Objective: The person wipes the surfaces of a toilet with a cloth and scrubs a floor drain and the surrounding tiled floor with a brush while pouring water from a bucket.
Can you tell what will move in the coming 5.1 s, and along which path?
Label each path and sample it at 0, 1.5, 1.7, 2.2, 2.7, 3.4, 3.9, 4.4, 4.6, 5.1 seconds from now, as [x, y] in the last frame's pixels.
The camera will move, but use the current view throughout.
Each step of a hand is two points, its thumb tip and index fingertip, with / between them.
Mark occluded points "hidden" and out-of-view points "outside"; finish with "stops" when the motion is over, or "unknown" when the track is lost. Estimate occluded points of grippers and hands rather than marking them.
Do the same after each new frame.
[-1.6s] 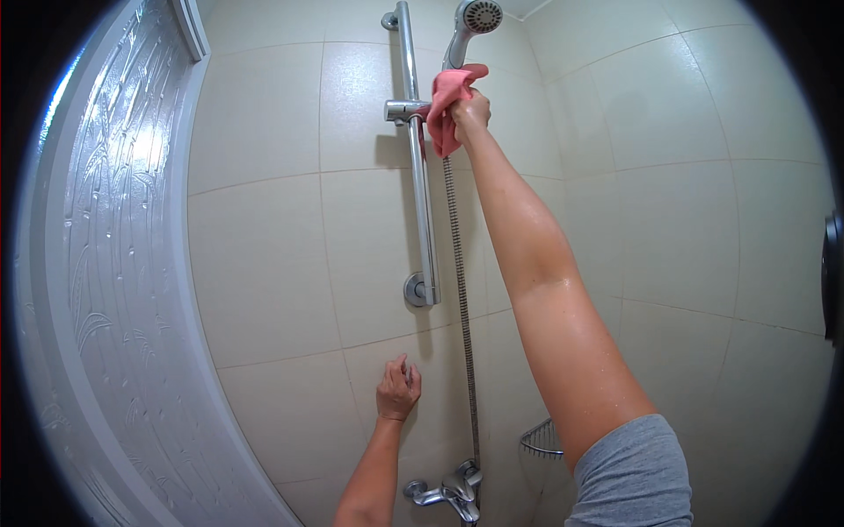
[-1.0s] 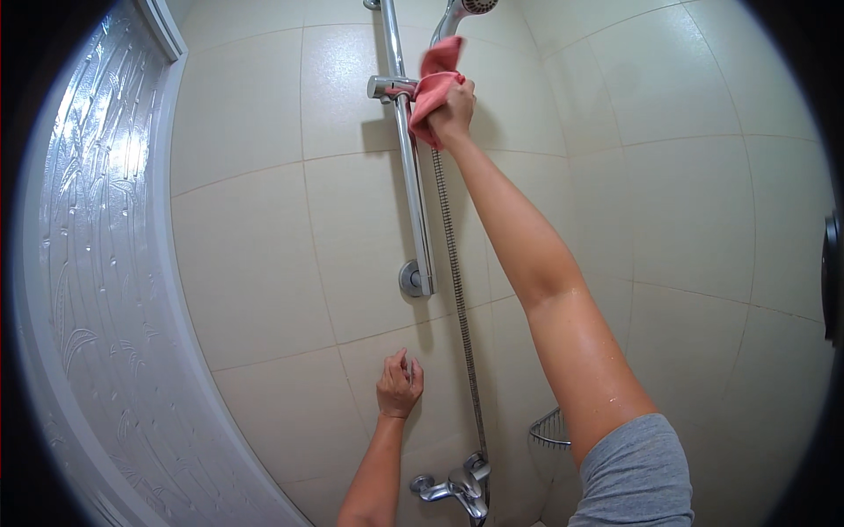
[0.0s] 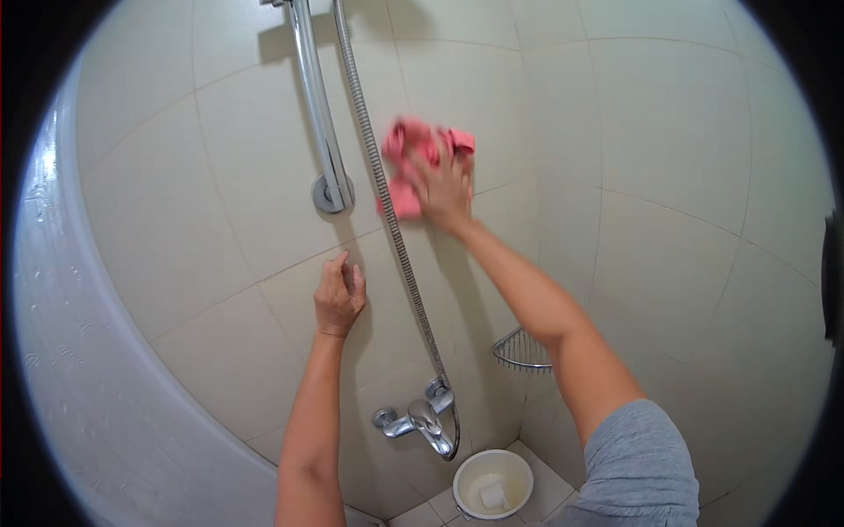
pink cloth: [417, 161] [536, 338] [522, 355] [571, 344] [568, 352] [581, 340] [576, 363] [563, 354] [570, 364] [555, 412]
left hand: [353, 267]/[346, 251] [357, 262]/[345, 251] [352, 274]/[340, 257] [422, 467]/[406, 448] [460, 521]/[451, 502] [466, 526]/[455, 507] outside/[432, 522] outside/[460, 524] outside [529, 455]/[522, 444]
right hand: [408, 175]/[406, 147] [552, 339]/[541, 334] [533, 365]/[528, 366] [569, 341]/[573, 344] [581, 343]/[571, 337] [553, 346]/[559, 340] [571, 350]/[574, 351] [571, 340]/[563, 332] [575, 343]/[568, 338] [570, 393]/[564, 389]

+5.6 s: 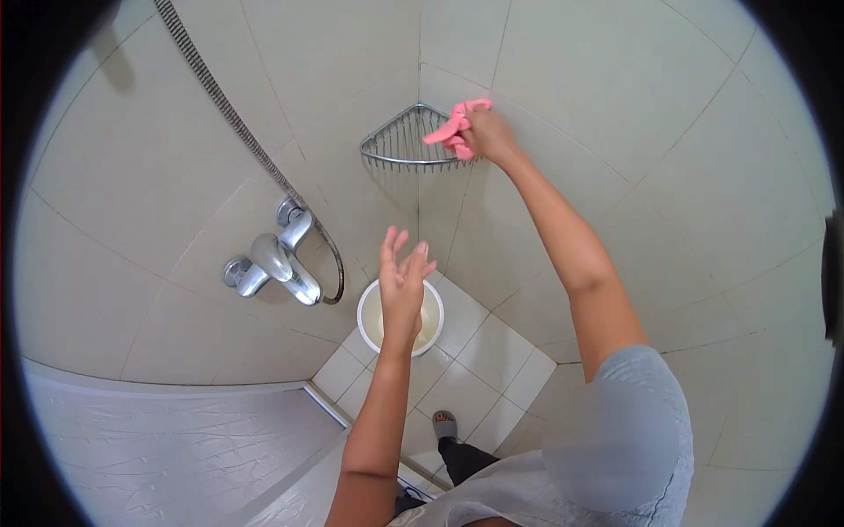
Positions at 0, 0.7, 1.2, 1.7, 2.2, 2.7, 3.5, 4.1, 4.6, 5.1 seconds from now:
pink cloth: [458, 129] [590, 17] [599, 249] hidden [726, 256] [603, 346] [544, 318] [511, 303] [542, 327] [571, 359]
left hand: [426, 248]/[406, 230] [425, 320]/[411, 300] [475, 331]/[465, 313] [540, 335]/[534, 314] [533, 368]/[531, 351] [444, 371]/[438, 361] [424, 354]/[420, 348] [421, 353]/[419, 348] [411, 353]/[413, 344] [411, 352]/[411, 346]
right hand: [462, 141]/[463, 129] [577, 2]/outside [574, 245]/[567, 240] unknown

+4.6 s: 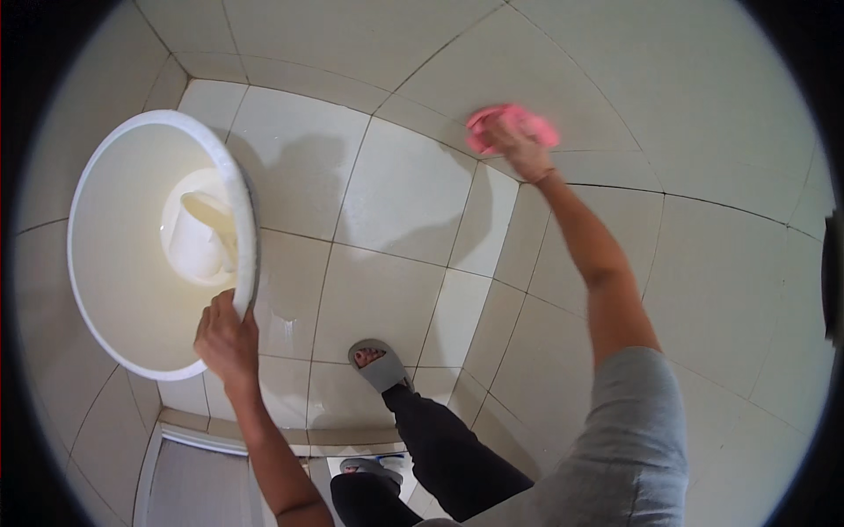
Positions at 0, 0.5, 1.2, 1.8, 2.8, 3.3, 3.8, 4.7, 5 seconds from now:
pink cloth: [513, 128] [578, 185] hidden hidden [100, 360] [139, 344] [188, 400] [618, 248] [498, 331]
left hand: [241, 312]/[231, 296] [241, 307]/[232, 296] [242, 388]/[187, 372] [234, 448]/[207, 435] [255, 431]/[241, 424] [249, 479]/[233, 473] [255, 488]/[238, 469] [269, 409]/[247, 389] [276, 394]/[255, 373]
right hand: [501, 146]/[488, 128] [580, 168]/[575, 157] unknown

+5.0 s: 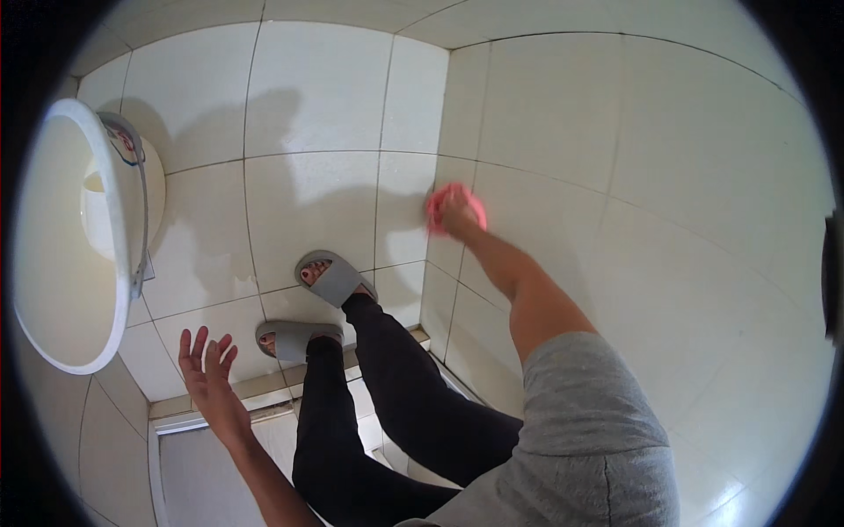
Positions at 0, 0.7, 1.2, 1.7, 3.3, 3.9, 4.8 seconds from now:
pink cloth: [455, 209] [709, 347] [518, 311] [480, 204] hidden [561, 298] [412, 376]
left hand: [208, 345]/[190, 330] [248, 427]/[227, 407] [308, 485]/[279, 467] [357, 477]/[329, 462] [613, 492]/[598, 475] [470, 467]/[440, 453] [421, 371]/[407, 352]
right hand: [449, 197]/[448, 178] [691, 356]/[702, 334] [509, 279]/[501, 282] [492, 190]/[487, 187] [781, 408]/[798, 404] [528, 325]/[532, 306] [419, 375]/[421, 350]

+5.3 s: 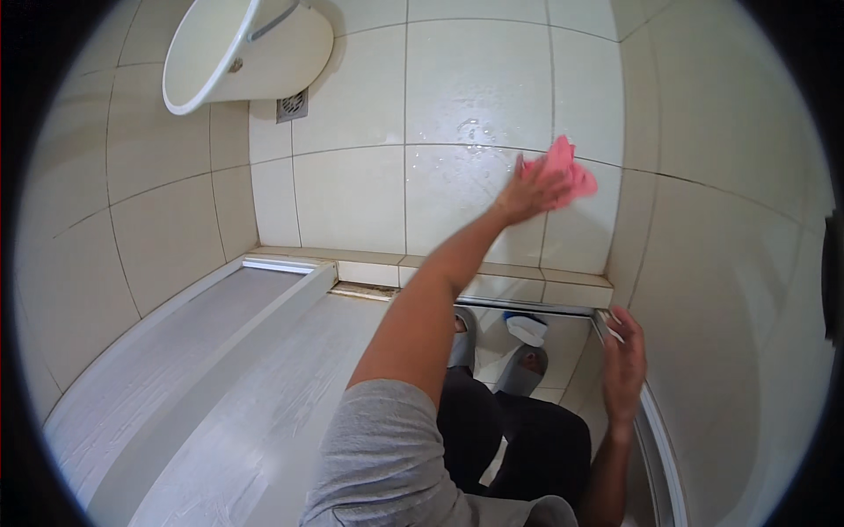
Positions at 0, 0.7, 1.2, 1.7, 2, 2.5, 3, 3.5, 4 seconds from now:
pink cloth: [561, 175] [376, 168] [537, 45] [357, 156] [457, 148] [282, 151] [376, 151] [565, 153] [338, 125]
left hand: [549, 196]/[566, 176] [399, 162]/[377, 154] [544, 77]/[545, 60] [388, 175]/[379, 155] [432, 151]/[421, 136] [322, 165]/[314, 151] [406, 167]/[397, 147] [568, 182]/[575, 172] [358, 94]/[332, 98]
right hand: [612, 338]/[618, 314] [628, 321]/[621, 310] [621, 320]/[613, 314] [624, 314]/[613, 309] [628, 310]/[619, 302] [630, 315]/[623, 307] [626, 313]/[617, 308] [616, 319]/[618, 304] [616, 321]/[620, 308]

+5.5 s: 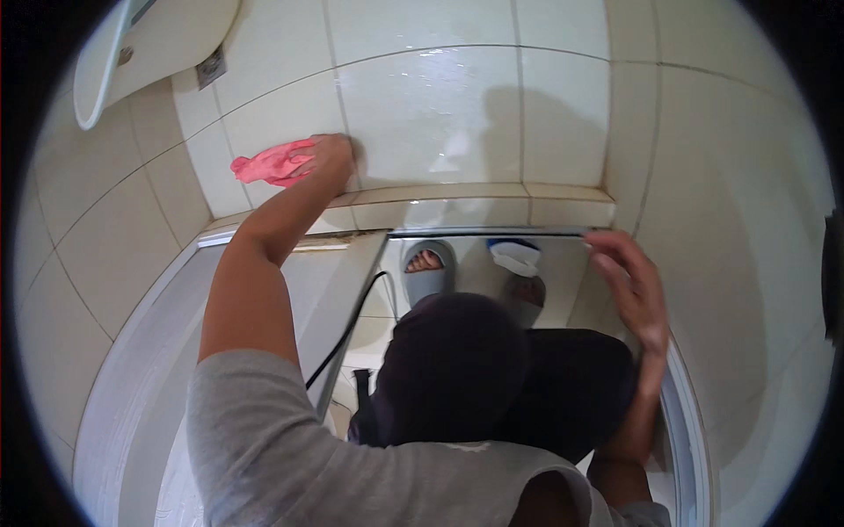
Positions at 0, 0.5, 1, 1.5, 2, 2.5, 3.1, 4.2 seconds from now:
pink cloth: [277, 163] [487, 112] [542, 165] [515, 352] [399, 395] [403, 413] [466, 397] [436, 420]
white scrub brush with blue bristles: [514, 256] [495, 256] [566, 322] [560, 306] [366, 273] [519, 347] [517, 403] [465, 345]
left hand: [339, 142]/[315, 133] [532, 157]/[546, 137] [536, 180]/[548, 180] [497, 358]/[482, 367] [393, 397]/[380, 406] [388, 416]/[375, 420] [451, 397]/[452, 395] [425, 448]/[433, 447]
right hand: [602, 257]/[592, 244] [513, 267]/[497, 245] [550, 332]/[584, 312] [544, 311]/[574, 299] [366, 280]/[374, 266] [511, 335]/[525, 358] [521, 392]/[524, 400] [457, 350]/[479, 350]

